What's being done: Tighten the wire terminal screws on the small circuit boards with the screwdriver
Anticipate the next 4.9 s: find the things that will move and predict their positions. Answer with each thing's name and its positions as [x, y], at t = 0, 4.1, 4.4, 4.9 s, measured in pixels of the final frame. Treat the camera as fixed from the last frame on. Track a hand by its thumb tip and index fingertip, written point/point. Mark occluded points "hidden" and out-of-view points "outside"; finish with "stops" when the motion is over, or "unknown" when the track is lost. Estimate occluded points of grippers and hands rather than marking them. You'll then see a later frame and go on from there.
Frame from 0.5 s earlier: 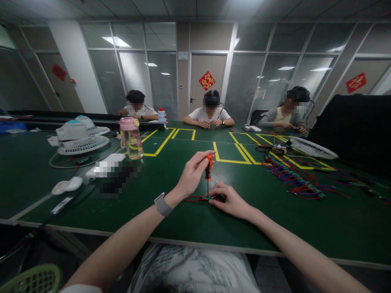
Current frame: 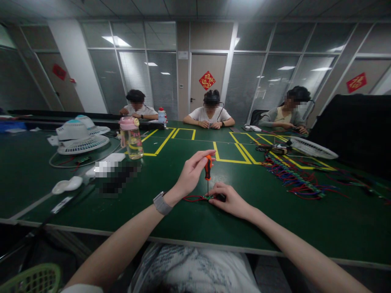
orange and black screwdriver: [208, 173] [216, 170] [214, 173] [210, 174]
left hand: [207, 158]/[216, 151] [215, 172]/[228, 158] [220, 162]/[229, 158] [221, 166]/[221, 161]
right hand: [210, 201]/[207, 199] [210, 181]/[210, 183] [210, 181]/[209, 181] [209, 202]/[207, 199]

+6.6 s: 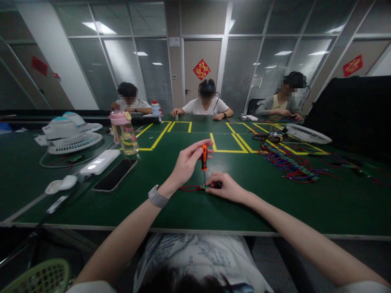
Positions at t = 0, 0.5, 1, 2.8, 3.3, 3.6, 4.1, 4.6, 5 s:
left hand: [205, 149]/[212, 142] [206, 151]/[213, 144] [210, 154]/[213, 149] [205, 151]/[210, 142] [206, 151]/[210, 141] [204, 150]/[212, 142] [213, 156]/[218, 149] [212, 156]/[216, 150] [209, 152]/[213, 145]

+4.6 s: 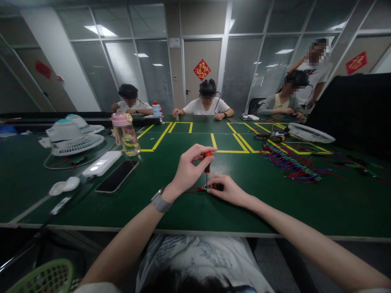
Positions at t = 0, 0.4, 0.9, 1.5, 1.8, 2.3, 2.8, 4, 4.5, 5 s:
left hand: [213, 157]/[217, 151] [209, 153]/[214, 145] [211, 154]/[213, 150] [211, 157]/[216, 149] [213, 159]/[216, 151] [211, 156]/[214, 151] [209, 155]/[211, 149] [206, 150]/[210, 145] [208, 153]/[211, 145] [210, 155]/[212, 148]

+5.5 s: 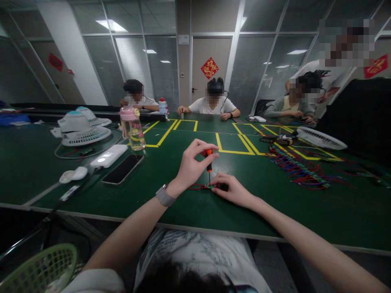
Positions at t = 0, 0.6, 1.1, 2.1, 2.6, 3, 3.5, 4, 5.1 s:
orange and black screwdriver: [209, 165] [210, 164] [210, 163] [210, 162] [211, 162] [212, 163] [212, 162] [212, 162] [200, 176]
left hand: [217, 155]/[219, 148] [213, 150]/[222, 146] [211, 149]/[220, 144] [213, 150]/[221, 142] [212, 149]/[220, 141] [213, 150]/[219, 143] [213, 151]/[220, 142] [214, 151]/[219, 140] [212, 189]/[213, 179]

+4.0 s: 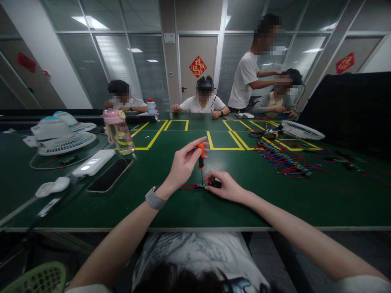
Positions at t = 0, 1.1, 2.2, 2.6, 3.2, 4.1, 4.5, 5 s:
orange and black screwdriver: [201, 161] [191, 176] [186, 179] [186, 177] [170, 148] [177, 151] stops
small circuit board with red wires: [204, 186] [201, 184] [205, 183] [205, 180] [204, 177] [251, 182] [282, 183] [281, 186]
left hand: [203, 150]/[207, 139] [204, 188]/[204, 177] [201, 188]/[199, 185] [200, 184]/[203, 180] [185, 138]/[187, 144] [189, 144]/[193, 150] stops
right hand: [207, 188]/[205, 185] [206, 188]/[202, 190] [207, 185]/[205, 191] [210, 182]/[208, 185] [208, 177]/[209, 179] [255, 185]/[257, 187] [289, 187]/[292, 186] [287, 190]/[290, 190]

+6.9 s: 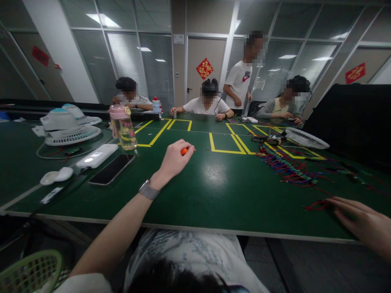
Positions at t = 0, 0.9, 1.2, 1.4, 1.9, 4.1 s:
small circuit board with red wires: [327, 203] [327, 197] [327, 196] [327, 194] [315, 183] hidden

